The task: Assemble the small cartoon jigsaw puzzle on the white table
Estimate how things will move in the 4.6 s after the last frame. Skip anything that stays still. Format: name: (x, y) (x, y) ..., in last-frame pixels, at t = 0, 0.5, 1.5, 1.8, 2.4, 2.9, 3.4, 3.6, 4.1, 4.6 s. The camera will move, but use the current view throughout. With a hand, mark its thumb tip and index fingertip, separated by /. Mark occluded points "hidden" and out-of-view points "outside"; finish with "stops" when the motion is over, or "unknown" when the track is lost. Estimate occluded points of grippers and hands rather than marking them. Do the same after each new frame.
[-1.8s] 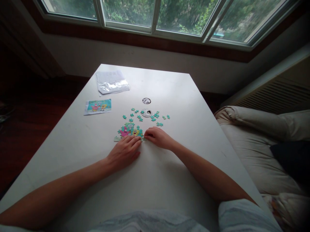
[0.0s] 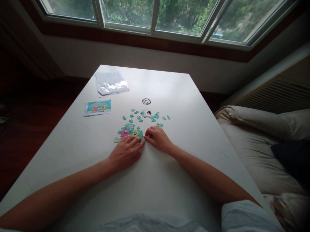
partly assembled cartoon jigsaw puzzle: (130, 133) (130, 132) (130, 131) (130, 132) (133, 134) (134, 134) (135, 133) (137, 134) (138, 138) (138, 138)
small teal jigsaw piece: (137, 112) (137, 112) (135, 113) (134, 114) (137, 115) (135, 113) (130, 120) (130, 121) (128, 130) (127, 132)
left hand: (140, 152)/(145, 144) (139, 151)/(144, 143) (137, 154)/(143, 144) (138, 155)/(143, 145) (140, 158)/(146, 149) (139, 159)/(145, 149) (139, 158)/(143, 146) (140, 159)/(144, 147) stops
right hand: (145, 137)/(147, 138) (140, 113)/(137, 111) (136, 115)/(135, 113) (136, 116)/(135, 114) (139, 116)/(136, 115) (136, 112)/(134, 113) (132, 117)/(133, 119) (131, 119)/(133, 121) (128, 130)/(129, 131) (129, 130)/(130, 131)

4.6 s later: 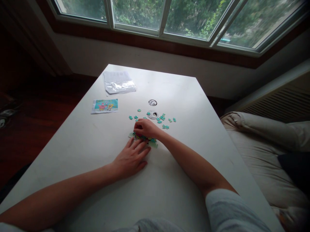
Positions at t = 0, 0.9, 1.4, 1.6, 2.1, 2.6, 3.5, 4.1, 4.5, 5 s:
right hand: (135, 130)/(136, 131) (134, 131)/(133, 129) (135, 128)/(134, 128) (135, 128)/(134, 128) (135, 128)/(134, 129) (135, 126)/(135, 128) (151, 118)/(150, 119) (148, 122)/(147, 119) (149, 122)/(148, 121) (148, 120)/(145, 117)

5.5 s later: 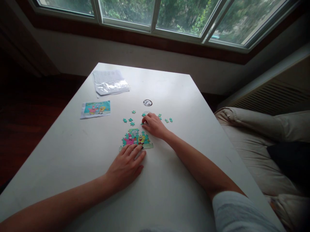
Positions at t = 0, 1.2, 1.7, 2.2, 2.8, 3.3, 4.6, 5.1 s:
small teal jigsaw piece: (142, 124) (144, 124) (143, 125) (143, 125) (144, 126) (143, 123) (140, 132) (140, 132)
right hand: (143, 125)/(143, 123) (146, 126)/(144, 124) (145, 126)/(144, 124) (146, 127)/(145, 123) (147, 127)/(145, 126) (143, 123)/(142, 121) (141, 132)/(141, 132) (140, 133)/(141, 132)

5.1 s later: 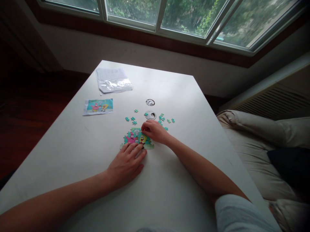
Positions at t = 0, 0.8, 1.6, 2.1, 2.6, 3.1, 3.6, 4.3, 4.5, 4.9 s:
partly assembled cartoon jigsaw puzzle: (137, 138) (137, 138) (136, 138) (133, 140) (139, 139) (149, 142) (146, 141) (146, 141) (147, 142) (144, 139)
left hand: (141, 163)/(146, 153) (142, 163)/(147, 152) (141, 162)/(146, 152) (141, 159)/(146, 148) (145, 157)/(152, 148) (152, 142)/(157, 140) (148, 123)/(150, 113) (147, 125)/(152, 121) (152, 138)/(159, 131) (150, 139)/(157, 131)
right hand: (142, 132)/(143, 131) (140, 132)/(144, 131) (143, 129)/(144, 129) (162, 117)/(161, 118) (168, 131)/(167, 127) (169, 119)/(166, 119) (170, 115)/(164, 114) (163, 119)/(161, 116) (163, 119)/(161, 116) (164, 119)/(164, 119)

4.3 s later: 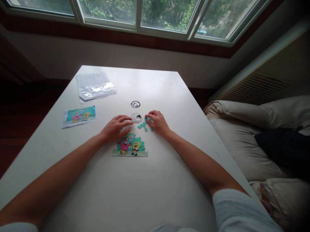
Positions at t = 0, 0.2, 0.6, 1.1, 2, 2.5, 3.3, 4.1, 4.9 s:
partly assembled cartoon jigsaw puzzle: (130, 146) (131, 147) (129, 144) (128, 140) (128, 139) (128, 138) (133, 141) (138, 149) (138, 149)
small teal jigsaw piece: (146, 119) (146, 119) (146, 121) (141, 137) (140, 138) (140, 137) hidden hidden hidden
left hand: (130, 129)/(135, 124) (136, 142)/(142, 133) (134, 144)/(141, 134) (132, 140)/(139, 136) (133, 142)/(138, 135) (133, 142)/(138, 134) (127, 125)/(130, 123) (129, 130)/(133, 124) (112, 116)/(116, 115)
right hand: (147, 120)/(145, 117) (147, 121)/(145, 117) (147, 120)/(148, 120) (143, 137)/(142, 137) (140, 140)/(142, 138) (141, 134)/(143, 135) (152, 122)/(152, 123) (151, 123)/(149, 124) (151, 131)/(155, 132)

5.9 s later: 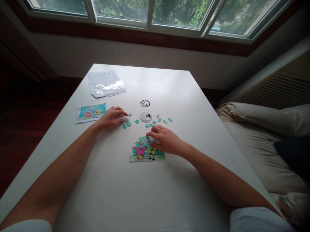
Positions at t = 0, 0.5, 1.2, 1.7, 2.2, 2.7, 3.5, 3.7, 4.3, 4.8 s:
partly assembled cartoon jigsaw puzzle: (147, 150) (147, 150) (146, 149) (145, 145) (145, 144) (145, 144) (144, 140) stops
small teal jigsaw piece: (126, 121) (126, 120) (128, 121) (127, 118) (127, 117) (126, 121) (132, 136) (132, 138) stops
left hand: (125, 120)/(128, 117) (128, 118)/(126, 120) (128, 122)/(130, 121) (126, 120)/(129, 119) (126, 118)/(128, 117) (127, 123)/(127, 121) (131, 137)/(132, 138) (131, 138)/(131, 139) stops
right hand: (151, 144)/(148, 137) (151, 143)/(148, 137) (147, 151)/(143, 135) (148, 157)/(142, 135) (148, 156)/(142, 135) (148, 156)/(142, 135) (147, 150)/(144, 133) stops

